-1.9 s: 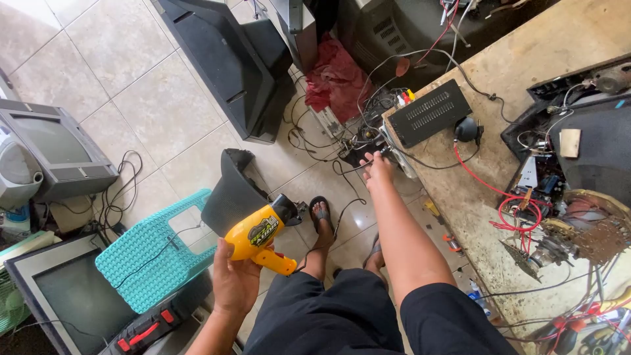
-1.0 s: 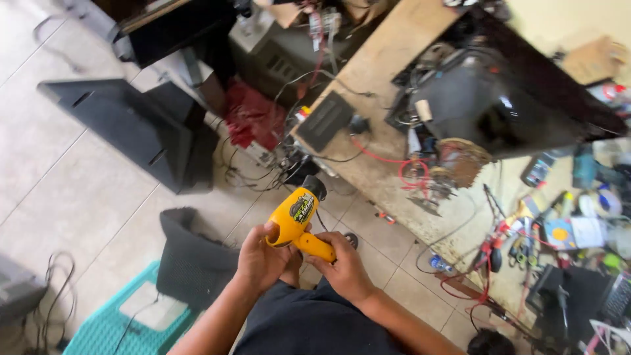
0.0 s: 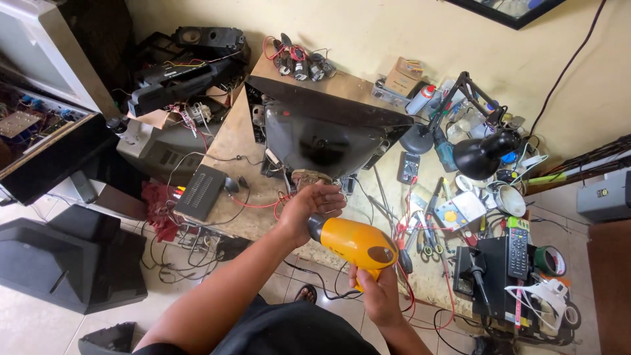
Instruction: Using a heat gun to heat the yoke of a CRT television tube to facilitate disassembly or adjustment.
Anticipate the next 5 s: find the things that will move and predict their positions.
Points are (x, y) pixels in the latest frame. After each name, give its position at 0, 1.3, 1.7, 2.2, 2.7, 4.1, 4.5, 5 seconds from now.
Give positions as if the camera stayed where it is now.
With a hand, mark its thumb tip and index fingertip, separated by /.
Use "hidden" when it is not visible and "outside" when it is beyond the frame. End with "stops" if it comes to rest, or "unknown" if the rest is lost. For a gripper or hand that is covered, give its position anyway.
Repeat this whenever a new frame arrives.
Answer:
yellow hair dryer (heat gun): (357, 244) (365, 153) (365, 150) (358, 150) (341, 160) (360, 166) (349, 171) (351, 152)
left hand: (319, 183)/(339, 190) (225, 162)/(248, 170) (133, 265)/(150, 268) (175, 291)/(178, 300) (178, 286)/(179, 293) (178, 288)/(178, 291) (169, 316)/(184, 299) (175, 295)/(178, 297)
right hand: (359, 268)/(351, 258) (356, 169)/(357, 169) (357, 168)/(358, 166) (347, 169)/(350, 163) (340, 179)/(341, 175) (353, 185)/(358, 181) (345, 189)/(352, 183) (346, 172)/(351, 173)

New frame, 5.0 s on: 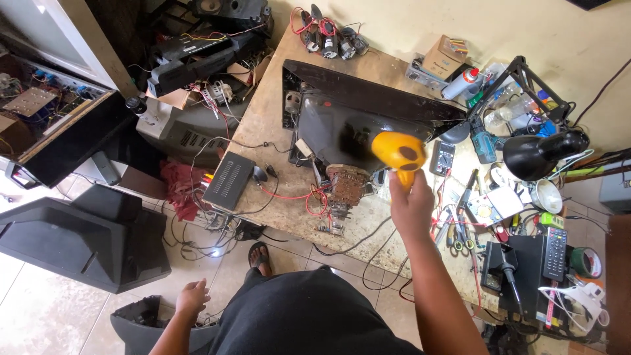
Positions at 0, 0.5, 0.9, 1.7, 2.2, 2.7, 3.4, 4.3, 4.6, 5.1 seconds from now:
yellow hair dryer (heat gun): (398, 153) (395, 142) (390, 153) (393, 171) (391, 178) (398, 176) (407, 153) (411, 169) (368, 176) (403, 151)
left hand: (203, 281)/(205, 282) (201, 284)/(202, 288) (199, 304)/(209, 285) (203, 277)/(202, 282) (207, 279)/(206, 284) (202, 305)/(211, 282) (205, 278)/(205, 283) (206, 273)/(205, 279) (207, 267)/(207, 273) (204, 283)/(206, 290)
right hand: (393, 174)/(396, 174) (383, 164)/(389, 162) (385, 174)/(388, 175) (387, 192)/(389, 188) (388, 197)/(390, 189) (392, 197)/(395, 191) (396, 173)/(398, 173) (400, 189)/(403, 191) (362, 196)/(365, 191) (391, 173)/(394, 176)

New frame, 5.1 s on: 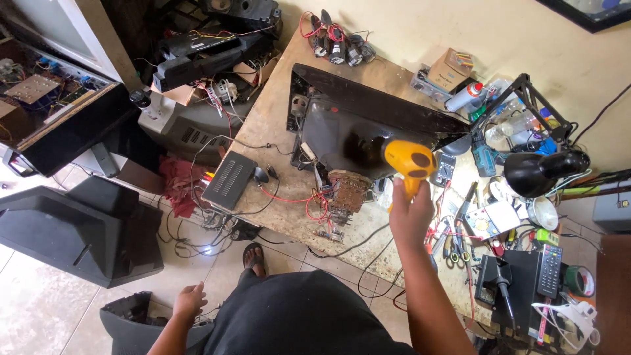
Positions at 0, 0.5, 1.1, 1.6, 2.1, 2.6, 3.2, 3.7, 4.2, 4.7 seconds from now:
yellow hair dryer (heat gun): (410, 161) (395, 164) (373, 164) (401, 158) (405, 189) (369, 162) (399, 180) (402, 159) (375, 182) (390, 166)
right hand: (398, 181)/(400, 185) (384, 183)/(387, 184) (364, 184)/(369, 182) (389, 178)/(390, 181) (395, 208)/(399, 212) (360, 182)/(365, 181) (389, 200)/(391, 204) (389, 180)/(393, 181) (371, 202)/(376, 198) (385, 187)/(388, 181)

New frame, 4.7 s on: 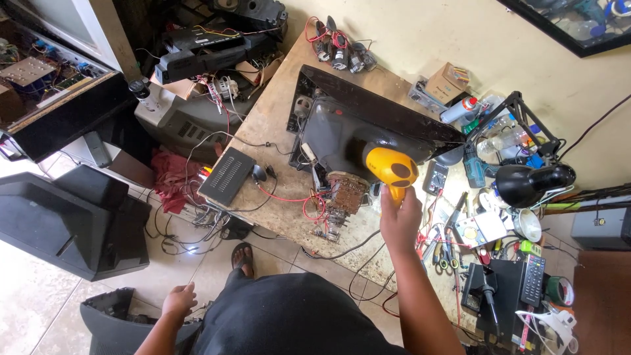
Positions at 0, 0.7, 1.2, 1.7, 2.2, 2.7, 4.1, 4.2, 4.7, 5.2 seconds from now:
yellow hair dryer (heat gun): (391, 169) (397, 169) (404, 170) (396, 175) (401, 186) (410, 192) (434, 175) (428, 173) (438, 170) (430, 163)
left hand: (192, 283)/(193, 288) (188, 298)/(196, 285) (192, 277)/(190, 281) (193, 282)/(192, 284) (194, 275)/(192, 280) (278, 187)/(277, 185) (170, 255)/(179, 263) (180, 273)/(184, 287) (194, 256)/(194, 262) (193, 285)/(194, 292)
right hand: (385, 188)/(389, 183) (385, 188)/(389, 187) (392, 191)/(394, 191) (390, 193)/(392, 191) (395, 205)/(398, 200) (401, 212)/(402, 206) (424, 189)/(419, 191) (426, 187)/(420, 190) (432, 186)/(430, 180) (424, 179)/(422, 174)

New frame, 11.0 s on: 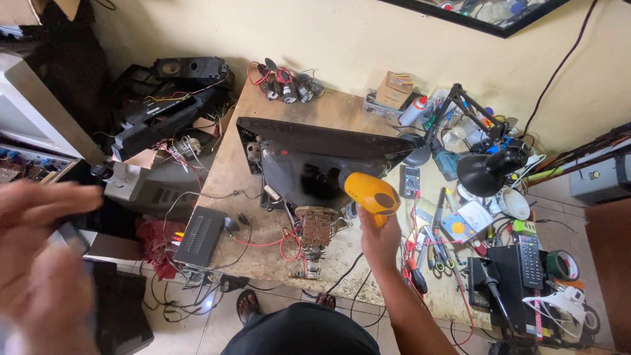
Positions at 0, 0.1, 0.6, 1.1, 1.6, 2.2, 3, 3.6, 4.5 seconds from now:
yellow hair dryer (heat gun): (371, 195) (379, 196) (338, 205) (345, 187) (369, 207) (339, 213) (357, 191) stops
left hand: (71, 245)/(36, 187) (139, 210)/(130, 201) (205, 346)/(204, 352) (197, 329)/(195, 332) (194, 337)/(195, 342) (196, 331)/(196, 336) (196, 336)/(196, 340) (195, 335)/(195, 338) (203, 329)/(201, 333)
right hand: (362, 210)/(366, 203) (368, 210)/(377, 199) (339, 225)/(334, 218) (345, 210)/(342, 192) (366, 229)/(366, 213) (341, 234)/(341, 209) (354, 213)/(355, 199) (353, 214)/(359, 202) (352, 216)/(359, 209)

